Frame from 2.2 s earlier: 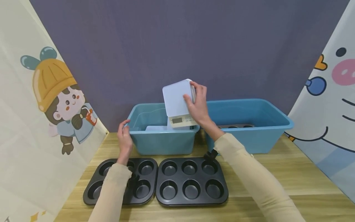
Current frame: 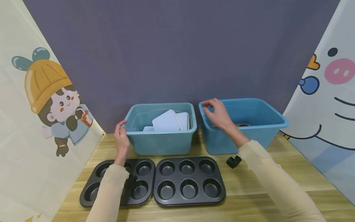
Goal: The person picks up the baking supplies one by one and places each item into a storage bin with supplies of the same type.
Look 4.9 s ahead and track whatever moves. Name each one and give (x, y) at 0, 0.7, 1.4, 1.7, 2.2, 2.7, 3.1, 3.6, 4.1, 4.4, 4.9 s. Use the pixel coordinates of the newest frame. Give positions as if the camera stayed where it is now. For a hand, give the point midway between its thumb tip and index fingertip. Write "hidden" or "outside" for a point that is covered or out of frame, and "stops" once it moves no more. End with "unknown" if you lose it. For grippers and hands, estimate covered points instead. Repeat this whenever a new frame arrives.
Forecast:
right hand: (205, 107) (225, 108) (252, 107) (263, 109) (274, 113) (285, 116) (286, 118) (287, 119) (289, 119) stops

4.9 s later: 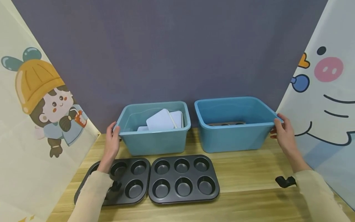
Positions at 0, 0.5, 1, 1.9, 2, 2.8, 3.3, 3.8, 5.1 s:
black six-cup muffin tin: (183, 179) (183, 179) (183, 179) (183, 179) (183, 179) (194, 180) (197, 180) (203, 181) (209, 181)
left hand: (115, 124) (115, 135) (138, 150) (157, 169) (158, 170) (169, 172) (172, 171) (178, 171) (184, 168)

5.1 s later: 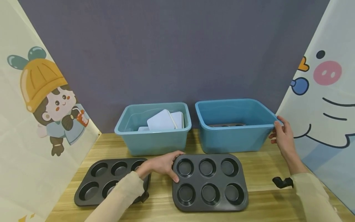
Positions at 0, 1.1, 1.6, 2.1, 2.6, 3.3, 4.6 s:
black six-cup muffin tin: (209, 181) (218, 183) (218, 180) (220, 170) (219, 154) (219, 139) (228, 107)
left hand: (185, 168) (192, 165) (193, 165) (193, 158) (191, 144) (190, 128) (198, 99)

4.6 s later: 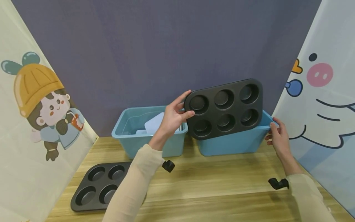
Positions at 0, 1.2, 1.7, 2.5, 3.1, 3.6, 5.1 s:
black six-cup muffin tin: (224, 110) (233, 94) (236, 94) (234, 104) (230, 113) (229, 117) (232, 121)
left hand: (194, 101) (203, 84) (208, 83) (211, 93) (211, 102) (213, 105) (217, 112)

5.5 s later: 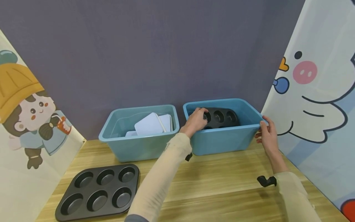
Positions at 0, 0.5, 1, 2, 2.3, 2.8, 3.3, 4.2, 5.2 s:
left hand: (209, 115) (213, 114) (209, 112) (201, 117) (193, 123) (177, 126) (165, 132) (141, 139) (100, 152)

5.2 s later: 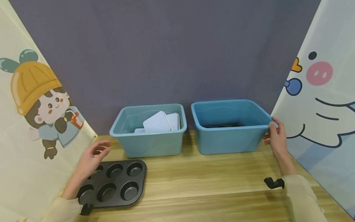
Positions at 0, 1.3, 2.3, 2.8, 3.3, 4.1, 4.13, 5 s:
black six-cup muffin tin: (110, 183) (110, 184) (120, 184) (127, 183) (136, 185) (141, 185) (142, 185) (148, 188)
left hand: (109, 147) (93, 168) (103, 173) (110, 173) (116, 174) (120, 174) (120, 173) (124, 171)

